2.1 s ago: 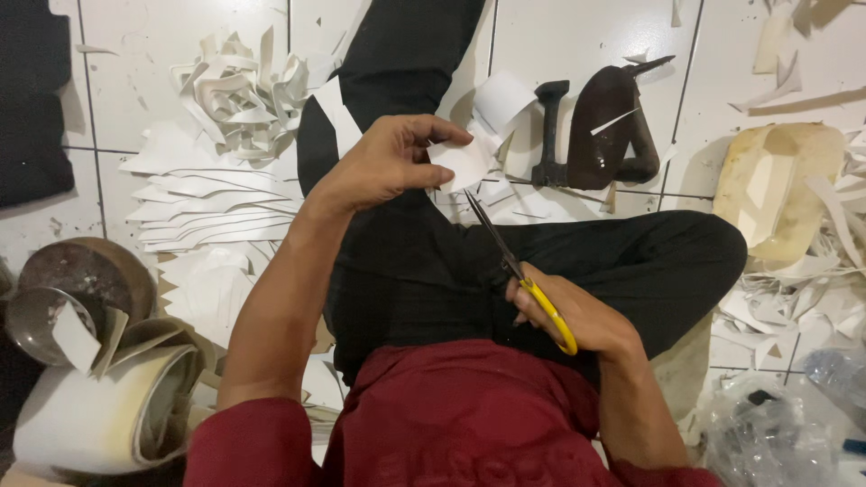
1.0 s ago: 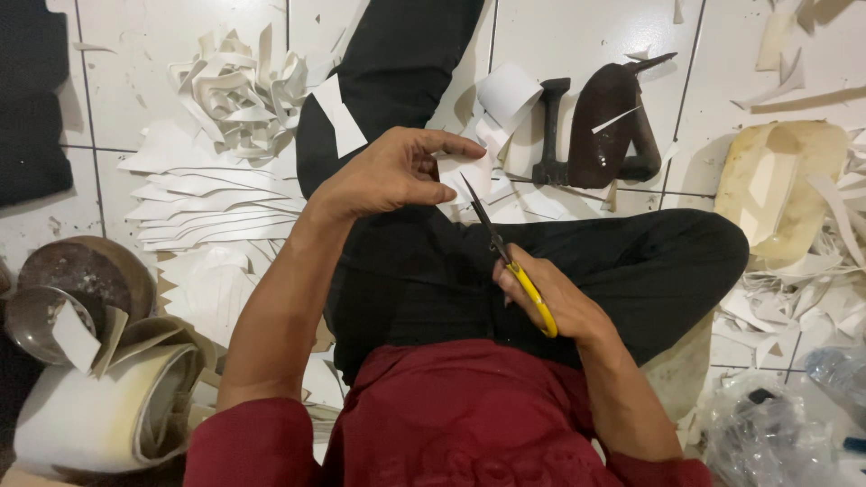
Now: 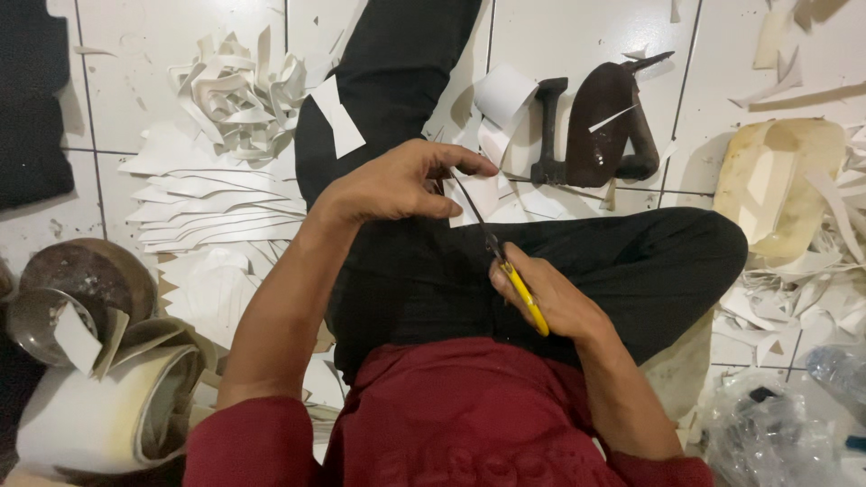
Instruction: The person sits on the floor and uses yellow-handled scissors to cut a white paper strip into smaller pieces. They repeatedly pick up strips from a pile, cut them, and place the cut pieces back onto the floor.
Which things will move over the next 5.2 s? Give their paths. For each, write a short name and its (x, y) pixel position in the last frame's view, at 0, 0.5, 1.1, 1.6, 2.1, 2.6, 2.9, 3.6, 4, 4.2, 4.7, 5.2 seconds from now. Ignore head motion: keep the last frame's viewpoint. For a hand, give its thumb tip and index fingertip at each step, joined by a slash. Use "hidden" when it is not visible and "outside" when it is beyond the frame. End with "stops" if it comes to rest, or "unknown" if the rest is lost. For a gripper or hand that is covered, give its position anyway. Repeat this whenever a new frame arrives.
yellow-handled scissors: (503, 262) (505, 269) (537, 277) (529, 274) (514, 262) (510, 261) (512, 262) (506, 260) (511, 268) (527, 268) (617, 233) (629, 208)
narrow white paper cutout: hidden hidden hidden hidden hidden hidden hidden hidden (442, 193) (427, 211) (385, 198) hidden
left hand: (462, 212)/(491, 168) (449, 218)/(478, 182) (461, 183)/(477, 146) (457, 178)/(473, 130) (468, 187)/(485, 141) (464, 190)/(483, 145) (465, 192)/(483, 147) (470, 209)/(495, 159) (451, 207)/(457, 132) (431, 212)/(435, 163) (393, 178)/(389, 153) (445, 216)/(446, 214)
right hand: (491, 278)/(496, 276) (496, 279)/(506, 296) (526, 295)/(536, 314) (519, 290)/(525, 306) (500, 272)/(504, 284) (495, 277)/(495, 278) (499, 274)/(505, 290) (492, 273)/(497, 276) (502, 276)/(512, 293) (513, 283)/(523, 299) (589, 252)/(588, 259) (598, 216)/(597, 227)

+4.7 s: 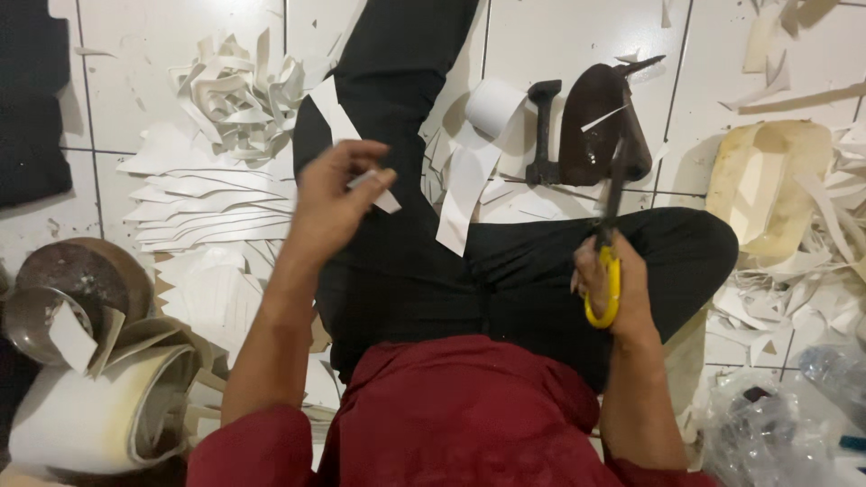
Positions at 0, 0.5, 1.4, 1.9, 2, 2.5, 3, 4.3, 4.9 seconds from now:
yellow-handled scissors: (609, 230) (621, 206) (627, 200) (623, 199) stops
roll of white paper strip: (492, 111) (491, 114) (502, 100) stops
bow-tie shaped white paper piece: (333, 111) (333, 111) (333, 111) (333, 111) (333, 111) (320, 97) (304, 79) (381, 92) (389, 85)
left hand: (388, 175)/(384, 150) (441, 215)/(442, 214) (495, 54)/(492, 53) (393, 72)/(398, 73) (369, 71)/(326, 39) (419, 123)/(414, 114) (321, 95)/(287, 61) (383, 76)/(369, 56) (365, 83)/(350, 53)
right hand: (581, 249)/(581, 256) (590, 214)/(590, 224) (594, 212)/(596, 223) (593, 211)/(594, 221) (590, 208)/(592, 218) (584, 209)/(584, 221) stops

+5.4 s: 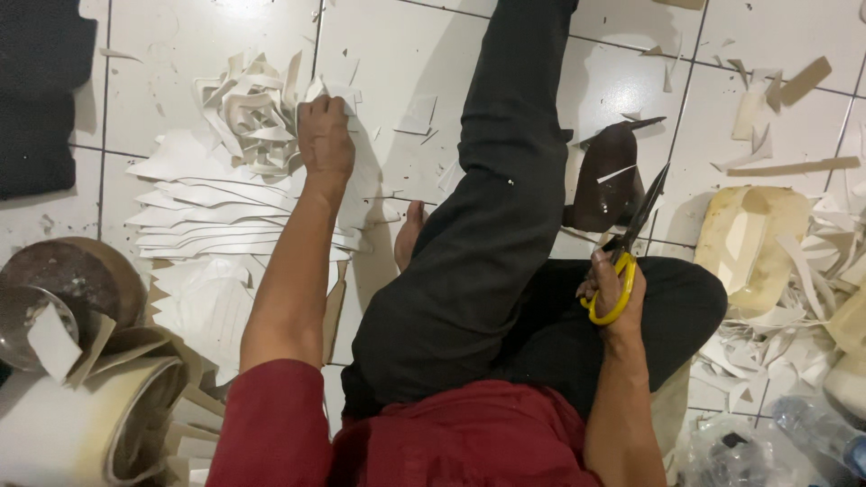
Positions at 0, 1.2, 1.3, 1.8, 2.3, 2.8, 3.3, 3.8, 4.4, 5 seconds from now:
small white paper piece: hidden hidden hidden (356, 89) (361, 99) (335, 94) (458, 186) hidden hidden hidden
small white paper piece: hidden hidden hidden hidden hidden hidden hidden hidden (430, 156) (464, 175)
left hand: (338, 117)/(338, 108) (334, 123)/(348, 77) (345, 106)/(344, 71) (346, 104)/(342, 85) (359, 94)/(356, 107) (338, 58)/(343, 97) (459, 194)/(452, 186) (463, 196)/(467, 192) (434, 159)/(427, 150) (457, 189)/(459, 171)

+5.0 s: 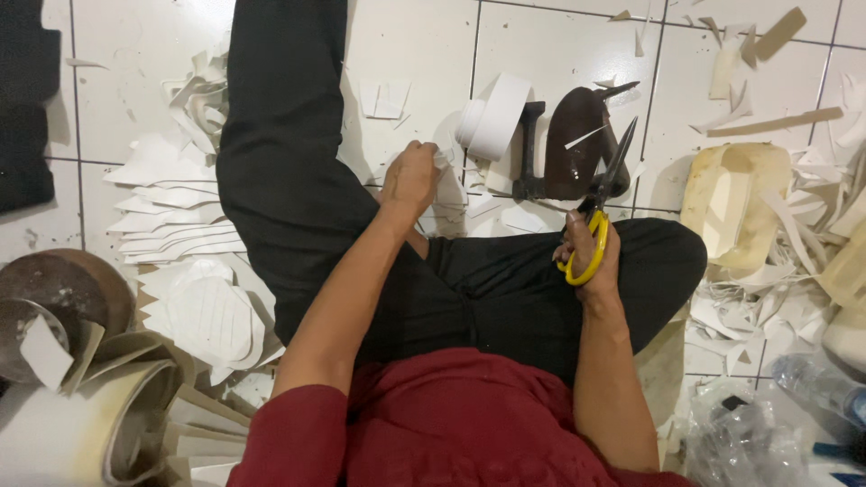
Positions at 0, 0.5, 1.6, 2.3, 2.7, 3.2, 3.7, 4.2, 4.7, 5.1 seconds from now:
small white paper piece: (438, 157) (403, 129) (390, 128) (390, 128) (390, 128) hidden hidden hidden hidden hidden
bunch of white paper cutouts: hidden hidden (434, 167) (438, 166) (450, 181) (429, 154) (413, 140) (396, 123) (380, 112) (380, 112)
left hand: (433, 171)/(433, 154) (414, 139)/(399, 123) (439, 168)/(432, 163) (444, 179)/(438, 163) (440, 188)/(442, 173) (433, 165)/(424, 154) (412, 197)/(419, 186) (409, 139)/(390, 122) (430, 199)/(435, 182) (425, 177)/(420, 166)

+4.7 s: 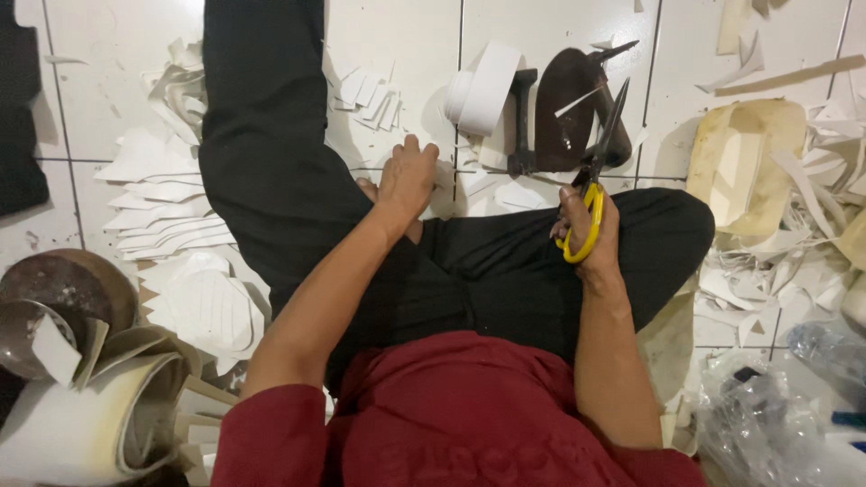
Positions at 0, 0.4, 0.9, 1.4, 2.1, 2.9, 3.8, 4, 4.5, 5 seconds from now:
bunch of white paper cutouts: hidden (425, 145) hidden hidden (381, 115) (377, 109) (380, 104) (382, 97) (370, 92) (370, 96)
left hand: (421, 178)/(426, 161) (415, 156)/(409, 145) (408, 175)/(399, 162) (400, 169)/(402, 165) (393, 124)/(377, 116) (384, 113)/(369, 110) (390, 113)/(379, 112) (387, 111)/(376, 110) (371, 102)/(368, 102) (433, 157)/(429, 137)

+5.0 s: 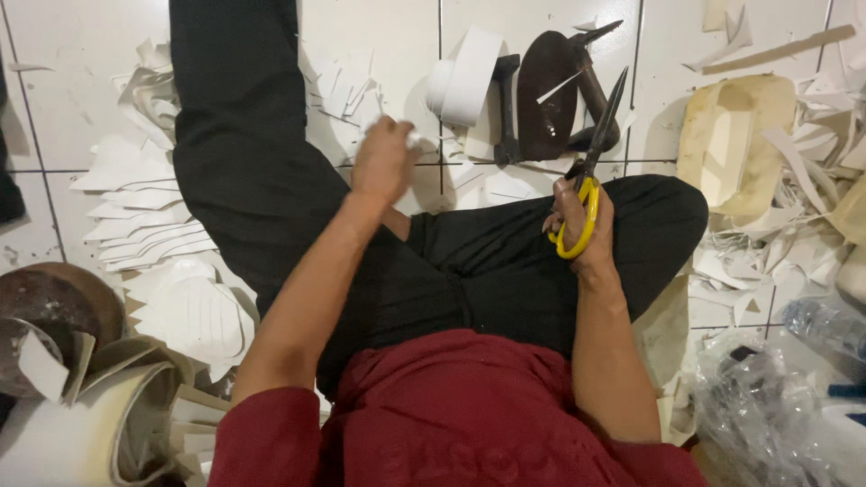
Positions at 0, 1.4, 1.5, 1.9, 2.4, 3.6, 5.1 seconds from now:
left hand: (417, 152)/(411, 131) (480, 202)/(483, 196) (467, 209)/(478, 195) (439, 203)/(442, 186) (397, 147)/(400, 131) (377, 308)/(377, 297) (210, 169)/(217, 164)

